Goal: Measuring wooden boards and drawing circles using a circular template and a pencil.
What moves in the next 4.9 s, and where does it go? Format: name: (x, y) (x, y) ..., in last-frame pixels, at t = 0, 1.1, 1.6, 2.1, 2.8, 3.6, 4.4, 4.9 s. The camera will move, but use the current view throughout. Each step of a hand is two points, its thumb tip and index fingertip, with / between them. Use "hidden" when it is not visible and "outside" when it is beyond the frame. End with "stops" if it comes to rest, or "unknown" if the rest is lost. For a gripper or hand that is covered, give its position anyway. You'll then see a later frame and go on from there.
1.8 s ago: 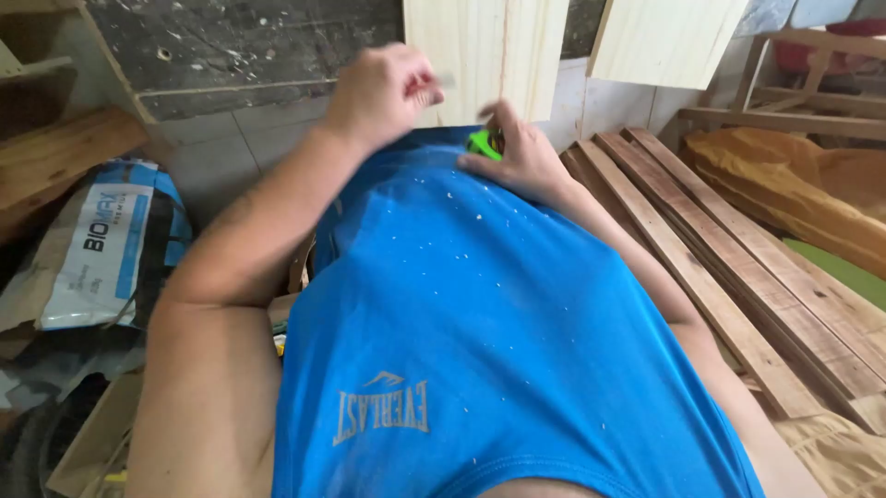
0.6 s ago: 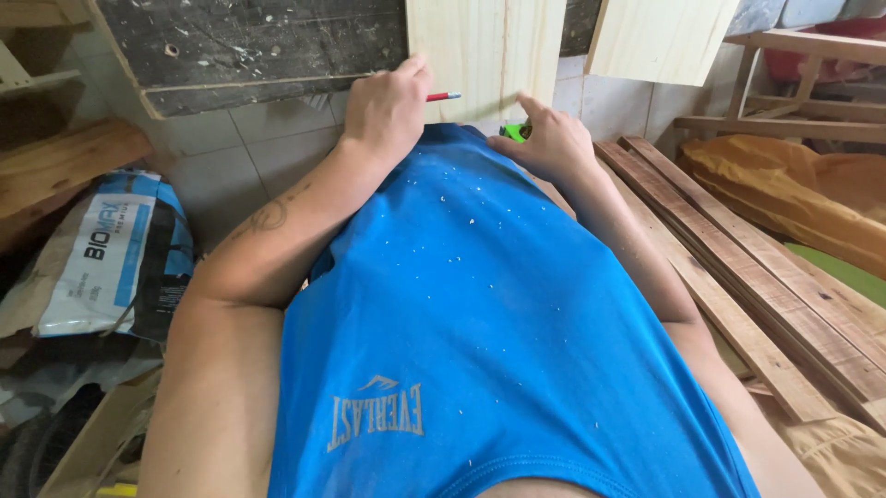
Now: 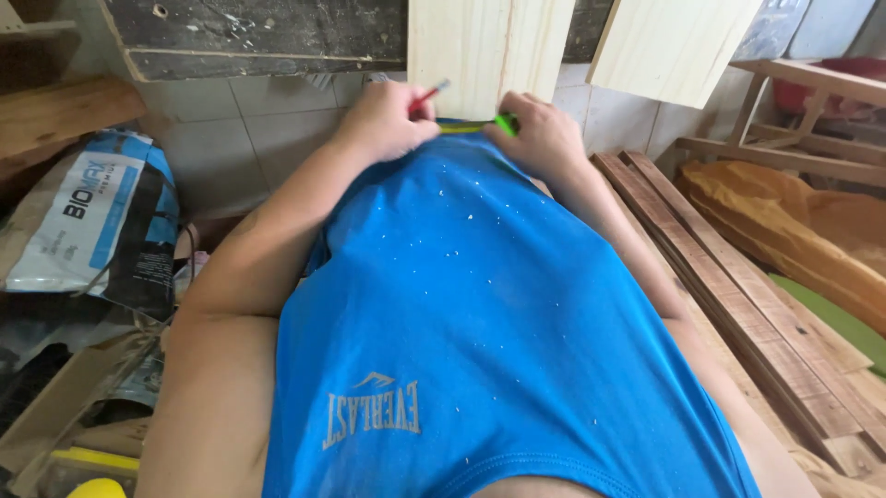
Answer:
red pencil: (424, 100) (385, 60) (376, 75) (390, 83) (449, 88) (449, 84) (422, 94) (436, 148)
green tape measure: (505, 125) (558, 85) (545, 108) (547, 109) (548, 108) (548, 107) (560, 95) (538, 48)
left hand: (428, 129)/(433, 133) (409, 76)/(407, 82) (391, 96)/(393, 107) (401, 53)/(423, 87) (471, 95)/(473, 98) (473, 90)/(474, 93) (449, 78)/(448, 92) (450, 133)/(452, 138)
right hand: (485, 124)/(499, 126) (560, 86)/(555, 94) (543, 110)/(543, 114) (547, 108)/(542, 117) (547, 108)/(542, 118) (548, 107)/(541, 116) (544, 98)/(552, 102) (524, 52)/(549, 45)

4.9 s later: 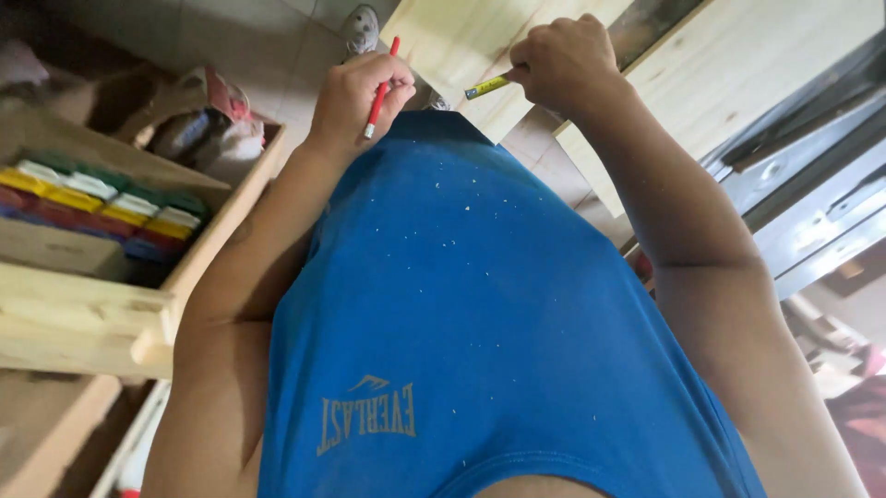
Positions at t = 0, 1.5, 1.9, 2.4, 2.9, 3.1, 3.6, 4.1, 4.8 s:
red pencil: (382, 87) (421, 88) (421, 91) (427, 89) stops
green tape measure: (523, 73) (501, 55) (494, 58) (494, 58) (492, 58) (493, 59) (493, 61) (493, 61) (504, 73)
left hand: (405, 83)/(404, 90) (442, 81)/(438, 85) (439, 84)/(435, 86) (444, 82)/(442, 83) stops
right hand: (511, 67)/(533, 79) (481, 62)/(512, 43) (482, 59)/(512, 38) (483, 57)/(512, 36) (481, 60)/(509, 38) (482, 60)/(509, 42) (483, 61)/(509, 39) (483, 61)/(503, 35) (492, 76)/(518, 55)

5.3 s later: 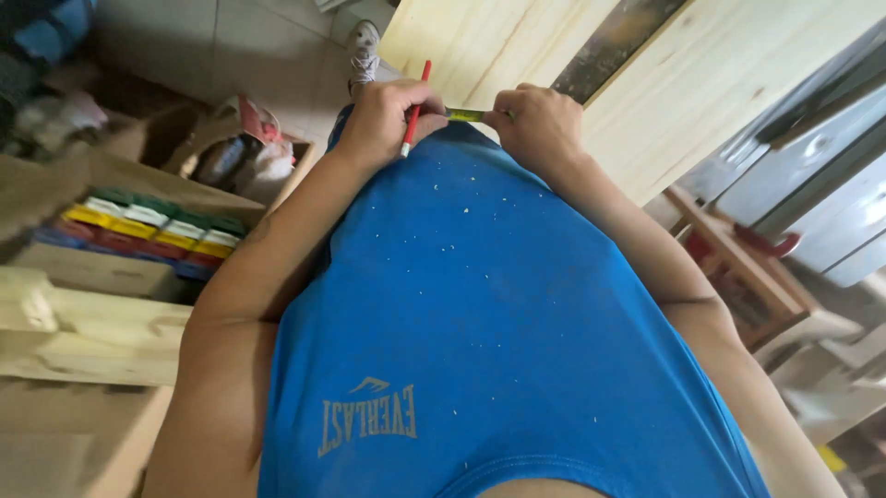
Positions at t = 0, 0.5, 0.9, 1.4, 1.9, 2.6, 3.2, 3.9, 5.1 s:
red pencil: (415, 108) (365, 39) (359, 25) (359, 28) (417, 60) (427, 57) (428, 60) (442, 60) outside
green tape measure: (501, 118) (496, 135) (515, 141) (514, 138) (513, 137) (513, 137) (514, 137) (455, 87) outside
left hand: (450, 121)/(439, 118) (384, 52)/(386, 62) (391, 41)/(372, 41) (393, 42)/(375, 48) (443, 66)/(435, 74) (447, 72)/(445, 77) (447, 75)/(443, 81) (473, 112)/(489, 52) outside
right hand: (486, 112)/(497, 123) (479, 124)/(486, 138) (504, 135)/(509, 139) (505, 132)/(504, 144) (502, 130)/(503, 144) (502, 131)/(504, 146) (504, 130)/(502, 143) (459, 57)/(446, 45) unknown

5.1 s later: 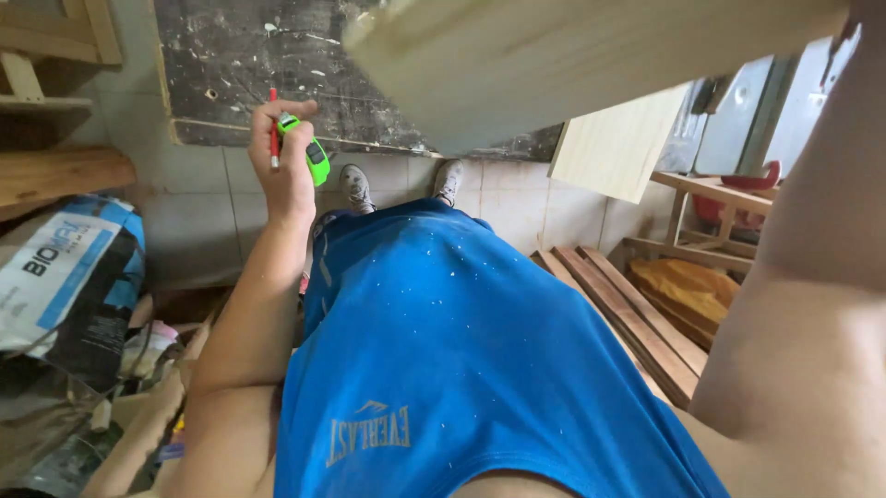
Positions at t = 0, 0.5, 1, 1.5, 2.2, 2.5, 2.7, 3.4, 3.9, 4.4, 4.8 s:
red pencil: (274, 129) (385, 216) (370, 215) (460, 186) (435, 244) (425, 258) (422, 259) (443, 235) (447, 227) stops
green tape measure: (307, 152) (402, 227) (389, 222) (483, 194) (507, 136) (491, 131) (478, 116) stops
pale wooden board: hidden hidden (470, 149) (474, 176) stops
left hand: (308, 127)/(306, 116) (409, 215)/(404, 201) (395, 204)/(385, 205) (490, 183)/(488, 174) (462, 231)/(456, 236) (434, 240)/(437, 234) (428, 244)/(428, 231) (452, 219)/(452, 224) (457, 211)/(457, 216) stops

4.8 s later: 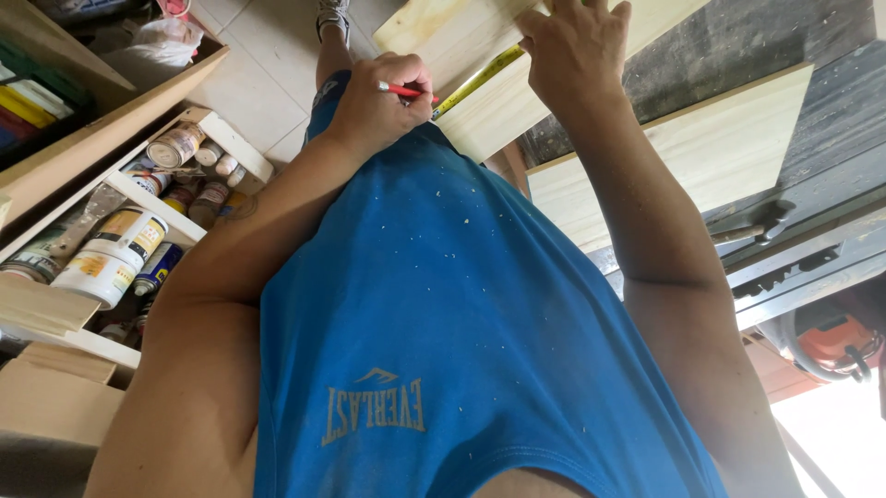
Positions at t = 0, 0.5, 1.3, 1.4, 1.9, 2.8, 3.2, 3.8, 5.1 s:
red pencil: (407, 93) (397, 75) (372, 5) (373, 4) outside (425, 65) (426, 64) (427, 54) outside
green tape measure: (543, 29) (548, 44) (488, 166) (482, 167) (481, 167) (480, 168) (481, 168) (482, 167) (621, 172)
left hand: (429, 91)/(424, 96) (426, 72)/(425, 84) (387, 25)/(383, 31) (384, 17)/(382, 28) (378, 24)/(371, 23) (437, 85)/(434, 90) (440, 81)/(437, 88) (442, 71)/(437, 78) (410, 27)/(423, 8)
right hand: (528, 40)/(524, 22) (530, 57)/(537, 57) (485, 157)/(478, 174) (479, 159)/(474, 174) (476, 161)/(468, 163) (477, 163)/(466, 164) (477, 162)/(467, 164) (477, 161)/(468, 164) (692, 367)/(746, 360)

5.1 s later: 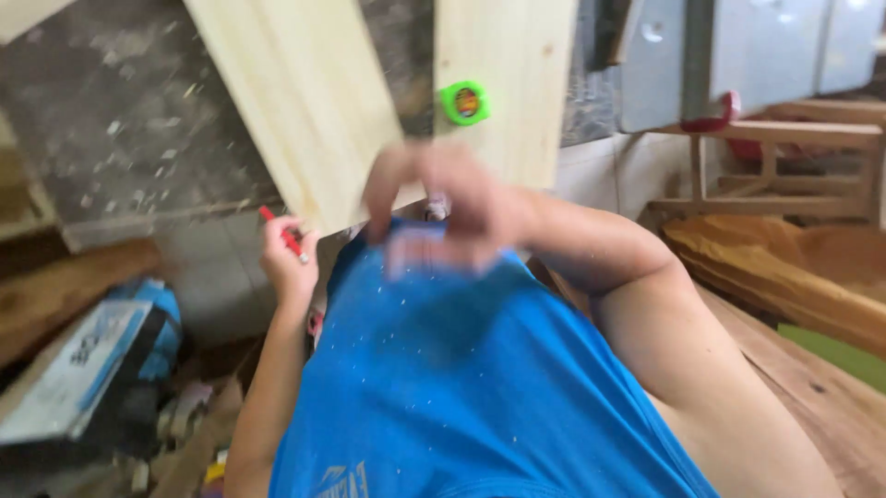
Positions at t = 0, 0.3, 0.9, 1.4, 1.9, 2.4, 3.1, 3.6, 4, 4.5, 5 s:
red pencil: (284, 234) (252, 201) (221, 141) hidden hidden hidden hidden hidden hidden hidden hidden
white tub with green and yellow label: hidden hidden hidden hidden (421, 479) (421, 479) (421, 479) (421, 479) (424, 479) (436, 497) (534, 391)
left hand: (308, 234)/(298, 223) (273, 199)/(256, 180) (216, 157)/(209, 124) (432, 190)/(440, 169) (543, 330)/(548, 328) (536, 361)/(540, 365) (535, 316)/(534, 318) (505, 295)/(504, 293) (486, 292)/(483, 287) (487, 299)/(484, 294) (524, 368)/(537, 344)
right hand: (403, 256)/(389, 225) outside outside (505, 413)/(533, 399) (565, 461)/(588, 469) (514, 449)/(521, 456) (464, 422)/(447, 431) (431, 480)/(400, 497) (433, 490)/(416, 486) outside (518, 406)/(534, 401)

